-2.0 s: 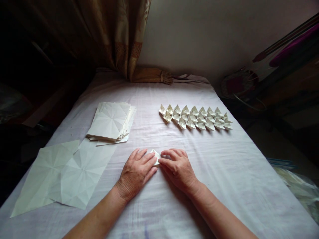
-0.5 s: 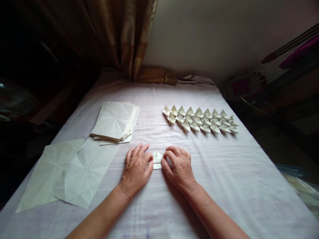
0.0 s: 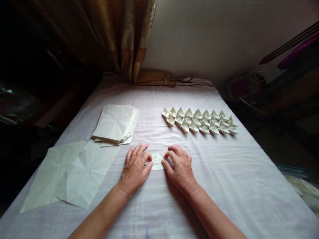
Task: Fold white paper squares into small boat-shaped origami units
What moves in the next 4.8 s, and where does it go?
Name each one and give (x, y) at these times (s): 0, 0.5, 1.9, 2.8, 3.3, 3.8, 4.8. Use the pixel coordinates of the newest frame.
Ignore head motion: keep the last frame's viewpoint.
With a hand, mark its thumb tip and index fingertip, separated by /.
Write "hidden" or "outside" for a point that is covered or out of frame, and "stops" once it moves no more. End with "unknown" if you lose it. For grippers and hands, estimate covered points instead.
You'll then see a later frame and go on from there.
left hand: (150, 162)/(150, 162) (145, 160)/(147, 159) (150, 161)/(154, 156) (152, 160)/(151, 164) (152, 162)/(151, 165) (153, 159)/(151, 163) (153, 158)/(150, 162)
right hand: (165, 160)/(165, 160) (168, 159)/(168, 160) (165, 157)/(162, 159) (172, 160)/(171, 163) (173, 163)/(173, 164) (171, 160)/(173, 164) (169, 161)/(165, 162)

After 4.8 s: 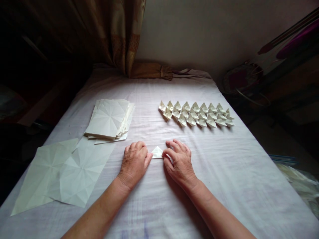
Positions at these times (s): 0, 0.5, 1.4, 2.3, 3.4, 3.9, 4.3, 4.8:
small folded white paper piece: (158, 153) (158, 153) (158, 153) (159, 152) (149, 151) (146, 149) (149, 155) (151, 152)
left hand: (150, 153)/(147, 157) (146, 152)/(144, 154) (147, 172)/(153, 156) (149, 153)/(151, 155) (149, 145)/(145, 148) (147, 146)/(146, 142) (147, 145)/(145, 144) (153, 148)/(149, 138)
right hand: (166, 156)/(163, 157) (167, 154)/(169, 157) (168, 154)/(170, 157) (166, 157)/(164, 154) (154, 156)/(153, 152) (153, 155)/(149, 154) (153, 150)/(150, 155) (157, 151)/(157, 153)

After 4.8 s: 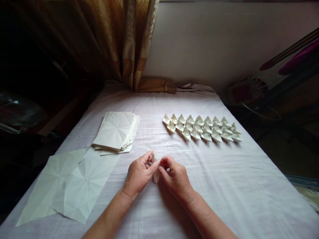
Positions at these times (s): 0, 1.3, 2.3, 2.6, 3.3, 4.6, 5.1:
small folded white paper piece: (155, 167) (164, 163) (154, 159) (151, 161) (149, 161) (148, 164) (149, 168)
left hand: (157, 162)/(153, 151) (171, 176)/(171, 161) (155, 163)/(157, 163) (153, 174)/(157, 168) (153, 175)/(159, 169) (133, 164)/(144, 155) (138, 171)/(143, 169)
right hand: (161, 165)/(161, 168) (172, 156)/(165, 154) (162, 164)/(159, 161) (161, 165)/(160, 166) (161, 164)/(159, 164) (147, 174)/(153, 170) (157, 175)/(152, 168)

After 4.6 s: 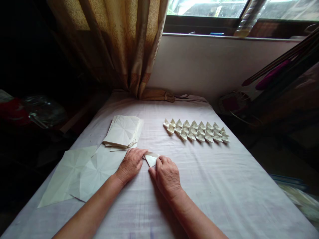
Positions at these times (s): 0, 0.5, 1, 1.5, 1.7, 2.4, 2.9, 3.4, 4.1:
small folded white paper piece: (152, 159) (152, 162) (153, 163) (154, 162) (156, 162) (156, 163) (156, 164) (157, 156) (162, 151)
left hand: (139, 159)/(148, 151) (144, 164)/(147, 162) (146, 164)/(147, 165) (147, 163)/(149, 162) (147, 164)/(151, 163) (147, 169)/(153, 166) (152, 163)/(152, 165) (149, 158)/(149, 161) (152, 154)/(153, 154)
right hand: (150, 168)/(156, 164) (159, 168)/(155, 162) (159, 169)/(155, 163) (161, 169)/(156, 165) (161, 169)/(155, 166) (164, 168)/(159, 159) (159, 168)/(158, 160) (164, 156)/(163, 159) (168, 151)/(169, 158)

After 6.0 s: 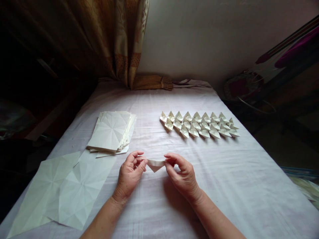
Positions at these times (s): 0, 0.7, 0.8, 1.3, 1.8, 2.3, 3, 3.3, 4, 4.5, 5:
left hand: (146, 160)/(143, 155) (151, 162)/(147, 162) (151, 162)/(147, 162) (153, 164)/(148, 164) (150, 162)/(145, 162) (150, 161)/(143, 163) (154, 167)/(149, 169) (153, 167)/(148, 168) (151, 163)/(147, 164) (150, 160)/(148, 162) (150, 163)/(149, 164)
right hand: (167, 163)/(165, 157) (162, 160)/(164, 157) (160, 161)/(162, 159) (155, 164)/(159, 159) (164, 159)/(165, 159) (165, 164)/(161, 159) (164, 158)/(164, 155) (163, 158)/(161, 156) (162, 160)/(163, 167) (165, 160)/(162, 161) (165, 167)/(163, 165)

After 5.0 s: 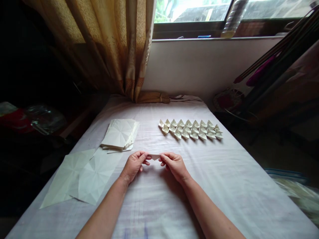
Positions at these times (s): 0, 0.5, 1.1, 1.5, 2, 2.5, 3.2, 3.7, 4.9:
small folded white paper piece: (155, 157) (156, 160) (155, 158) (153, 157) (154, 160) (154, 160) (152, 161) (152, 161) (157, 164)
left hand: (149, 153)/(148, 156) (151, 159)/(149, 158) (151, 159)/(149, 158) (148, 159)/(148, 154) (148, 160)/(150, 158) (148, 163)/(150, 162) (148, 164)/(152, 162) (151, 162)/(154, 166) (158, 169)/(159, 164)
right hand: (160, 154)/(159, 156) (161, 159)/(160, 162) (161, 159)/(160, 161) (160, 159)/(159, 160) (160, 160)/(157, 160) (160, 161)/(157, 160) (158, 165)/(153, 164) (156, 167)/(152, 165) (161, 161)/(159, 163)

